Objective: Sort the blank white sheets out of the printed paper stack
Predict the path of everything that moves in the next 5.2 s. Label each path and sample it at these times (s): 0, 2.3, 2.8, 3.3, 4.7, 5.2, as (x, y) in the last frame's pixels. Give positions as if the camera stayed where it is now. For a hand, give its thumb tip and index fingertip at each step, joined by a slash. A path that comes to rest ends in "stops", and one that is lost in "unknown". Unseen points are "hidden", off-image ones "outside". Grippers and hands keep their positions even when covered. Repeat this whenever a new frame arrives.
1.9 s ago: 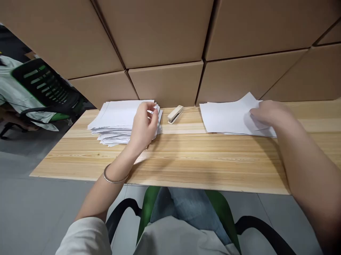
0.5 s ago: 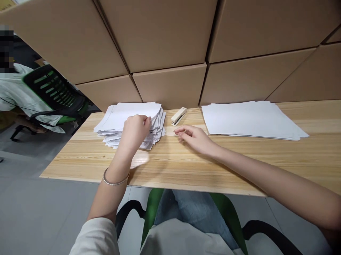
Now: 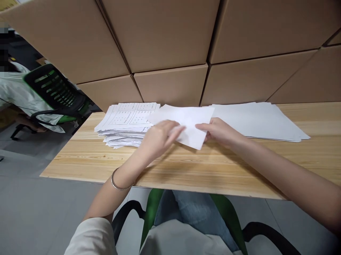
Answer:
white paper sheets: (184, 124) (199, 100) (210, 114) (206, 119) (201, 143) (195, 148)
left hand: (181, 127)/(180, 129) (156, 112)/(152, 116) (173, 122)/(168, 112) (176, 122)/(173, 117) (172, 134)/(173, 127) (171, 134)/(174, 131)
right hand: (195, 128)/(194, 128) (221, 114)/(226, 120) (220, 111)/(223, 110) (217, 121)/(219, 112) (217, 122)/(215, 118) (183, 131)/(172, 119)

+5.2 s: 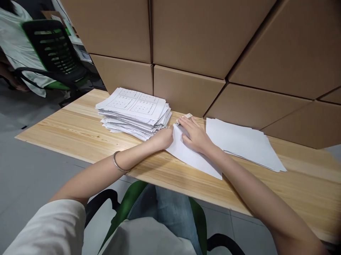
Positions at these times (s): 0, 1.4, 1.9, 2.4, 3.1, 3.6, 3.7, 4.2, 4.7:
white paper sheets: (193, 152) (209, 125) (239, 136) (234, 137) (245, 139) stops
white paper sheets: (133, 106) (133, 106) (133, 106) (133, 106) (134, 104) (135, 104) (166, 110) (209, 114) (218, 111)
left hand: (171, 133)/(175, 131) (176, 116)/(177, 116) (172, 115)/(172, 118) (164, 116)/(154, 108) (159, 117)/(154, 128) (156, 118)/(157, 126) (169, 109)/(171, 112) (170, 100)/(172, 112) (170, 124)/(167, 121)
right hand: (184, 133)/(176, 119) (223, 129)/(226, 133) (253, 134)/(253, 136) (240, 127)/(255, 117) (197, 139)/(192, 133) (197, 138)/(193, 136) (198, 134)/(194, 130) (208, 131)/(207, 130) (229, 120)/(229, 121)

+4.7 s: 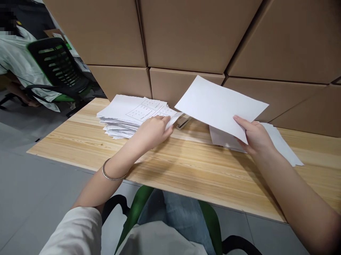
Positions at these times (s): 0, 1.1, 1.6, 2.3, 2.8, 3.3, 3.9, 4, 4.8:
white paper sheets: (220, 108) (197, 112) (217, 115) (204, 128) (205, 146) (207, 155) (201, 152) (199, 154) (197, 158)
left hand: (170, 126)/(168, 123) (170, 112)/(176, 108) (167, 103)/(173, 100) (179, 119)/(177, 115) (175, 134)/(179, 133) (176, 141)/(179, 140) (175, 135)/(179, 133) (175, 132)/(179, 131) (176, 137)/(176, 131)
right hand: (232, 116)/(232, 117) (218, 121)/(211, 120) (236, 117)/(236, 113) (227, 122)/(227, 117) (220, 130)/(223, 134) (218, 140)/(227, 147) (213, 131)/(216, 125) (193, 135)/(189, 117) (179, 137)/(179, 120)

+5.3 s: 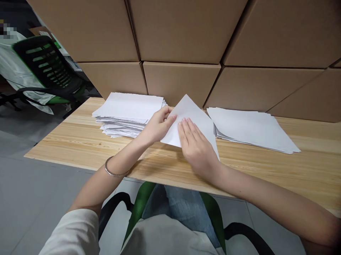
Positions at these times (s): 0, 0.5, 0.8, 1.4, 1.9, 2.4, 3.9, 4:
white paper sheets: (189, 126) (194, 121) (215, 114) (256, 128) stops
white paper sheets: (129, 107) (129, 107) (129, 107) (129, 107) (129, 107) (133, 106) (189, 124) (187, 126)
left hand: (176, 115)/(175, 117) (168, 116)/(167, 111) (164, 105)/(165, 110) (158, 111)/(149, 110) (161, 116)/(153, 122) (161, 112)/(159, 122) (196, 136)/(196, 127) (199, 141)/(199, 132)
right hand: (185, 142)/(178, 125) (184, 139)/(174, 126) (216, 123)/(202, 113) (213, 137)/(206, 121) (207, 134)/(205, 125) (205, 120)/(197, 125) unknown

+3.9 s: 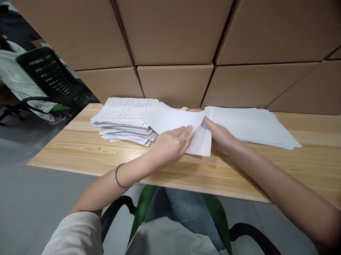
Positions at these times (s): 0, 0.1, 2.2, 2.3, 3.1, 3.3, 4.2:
white paper sheets: (178, 126) (178, 128) (200, 144) (198, 145) (196, 149) (197, 148) (190, 124)

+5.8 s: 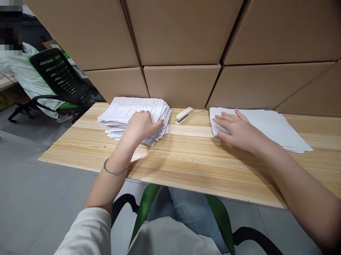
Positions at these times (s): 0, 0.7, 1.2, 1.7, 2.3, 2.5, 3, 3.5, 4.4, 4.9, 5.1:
white sheet with printed side: (132, 110) (143, 110) (144, 110) (146, 111) (158, 109) (176, 107) (208, 103) (212, 121) (210, 118) (229, 91) (233, 94)
white sheet with printed side: hidden hidden hidden hidden hidden hidden (130, 110) (138, 110) (166, 97) (199, 113) (199, 112)
left hand: (164, 119)/(153, 124) (164, 131)/(156, 130) (163, 126)/(160, 121) (160, 123)/(160, 125) (162, 114)/(162, 97) (160, 104)/(158, 91) (162, 97)/(165, 108) (167, 119)/(161, 118) (161, 106)/(163, 105) (156, 102)/(159, 107) (157, 101)/(158, 104)
right hand: (218, 131)/(211, 122) (207, 133)/(197, 131) (205, 134)/(195, 132) (204, 134)/(196, 132) (203, 135)/(194, 133) (200, 134)/(194, 128) (218, 111)/(221, 108) (226, 117)/(231, 113) (228, 114)/(226, 114) (226, 110)/(227, 106) (223, 112)/(221, 109)

